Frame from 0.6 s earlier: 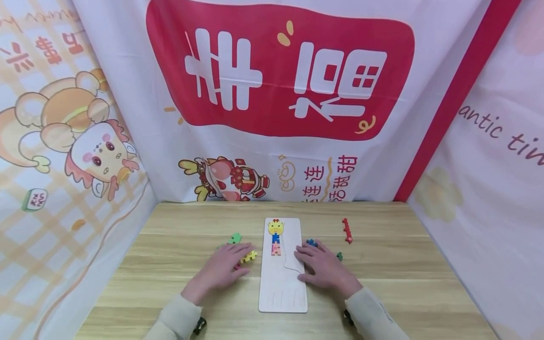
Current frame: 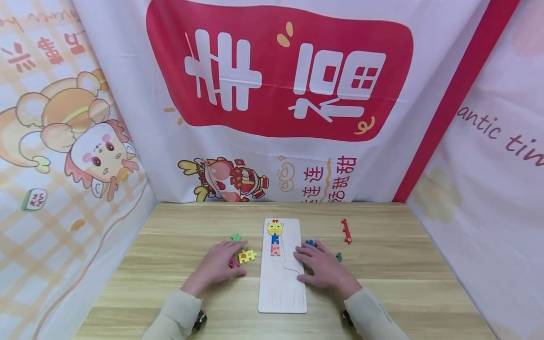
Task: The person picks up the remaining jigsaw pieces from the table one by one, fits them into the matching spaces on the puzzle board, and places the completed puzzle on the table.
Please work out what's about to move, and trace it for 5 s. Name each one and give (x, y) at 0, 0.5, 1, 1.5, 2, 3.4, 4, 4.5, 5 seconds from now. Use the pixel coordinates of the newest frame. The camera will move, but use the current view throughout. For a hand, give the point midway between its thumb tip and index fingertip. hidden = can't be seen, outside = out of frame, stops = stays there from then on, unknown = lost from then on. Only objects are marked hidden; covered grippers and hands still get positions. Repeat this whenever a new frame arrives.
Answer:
small light green puzzle piece: (236, 237) (236, 237) (236, 237) (235, 241) (242, 234) (250, 237) (252, 240) (253, 242) (257, 254)
left hand: (244, 255) (232, 248) (234, 238) (238, 241) (244, 234) (247, 237) (248, 241) (248, 242) (255, 253)

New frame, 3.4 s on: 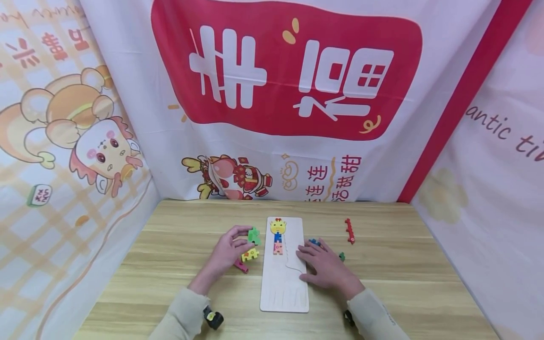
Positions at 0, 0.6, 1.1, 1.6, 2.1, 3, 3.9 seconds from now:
small light green puzzle piece: (253, 236) (255, 239) (256, 241) (260, 253) (269, 256) (278, 257) (278, 258)
left hand: (250, 235) (251, 239) (252, 241) (258, 252) (266, 256) (275, 258) (275, 261)

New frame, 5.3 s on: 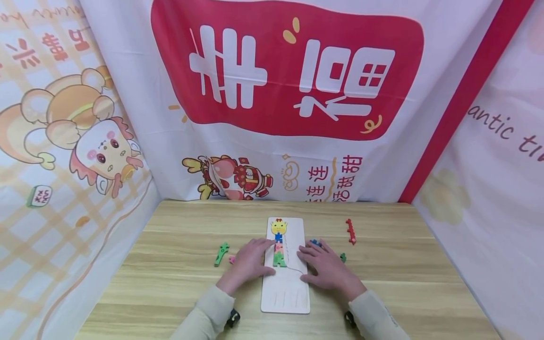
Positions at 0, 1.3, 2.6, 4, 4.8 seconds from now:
long red puzzle piece: (351, 231) (351, 231) (354, 229) (346, 225) (333, 226)
right hand: (294, 264) (307, 244) (351, 232) (342, 220) (331, 220)

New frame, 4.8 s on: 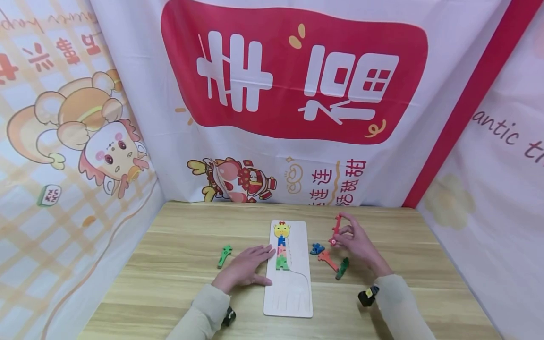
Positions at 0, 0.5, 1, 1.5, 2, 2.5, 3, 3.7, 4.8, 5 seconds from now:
long red puzzle piece: (337, 230) (332, 232) (323, 237) (302, 241) (291, 246) (289, 248) (288, 249) stops
right hand: (334, 223) (329, 225) (318, 232) (297, 236) (287, 240) (284, 242) (283, 243) (282, 244) stops

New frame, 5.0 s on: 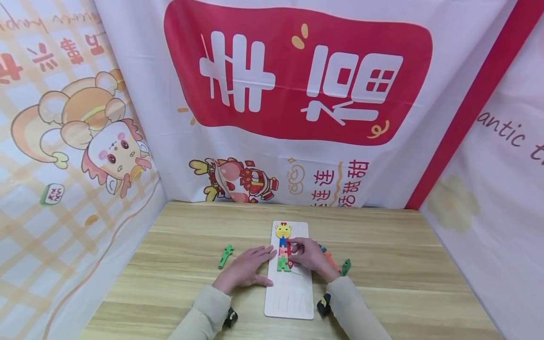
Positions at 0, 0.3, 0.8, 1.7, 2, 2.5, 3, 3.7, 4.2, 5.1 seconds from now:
yellow puzzle piece with orange spot: hidden hidden hidden hidden (257, 258) (257, 258) (256, 259) (256, 256) (258, 252) (271, 263)
right hand: (284, 248) (284, 245) (294, 252) (295, 258) stops

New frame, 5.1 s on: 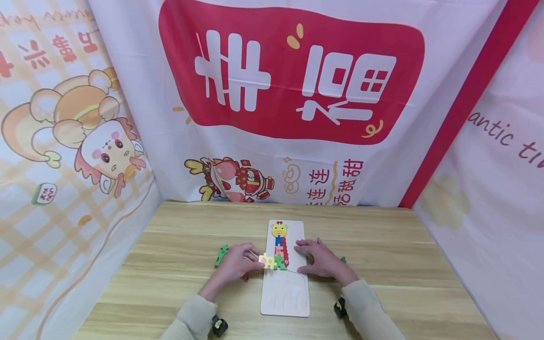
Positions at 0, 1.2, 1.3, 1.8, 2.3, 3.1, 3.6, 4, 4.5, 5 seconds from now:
yellow puzzle piece with orange spot: (267, 262) (280, 277) stops
left hand: (259, 260) (272, 278) (272, 278) (272, 278) (272, 277) (274, 277) (274, 276) (273, 275) (272, 275) (270, 269)

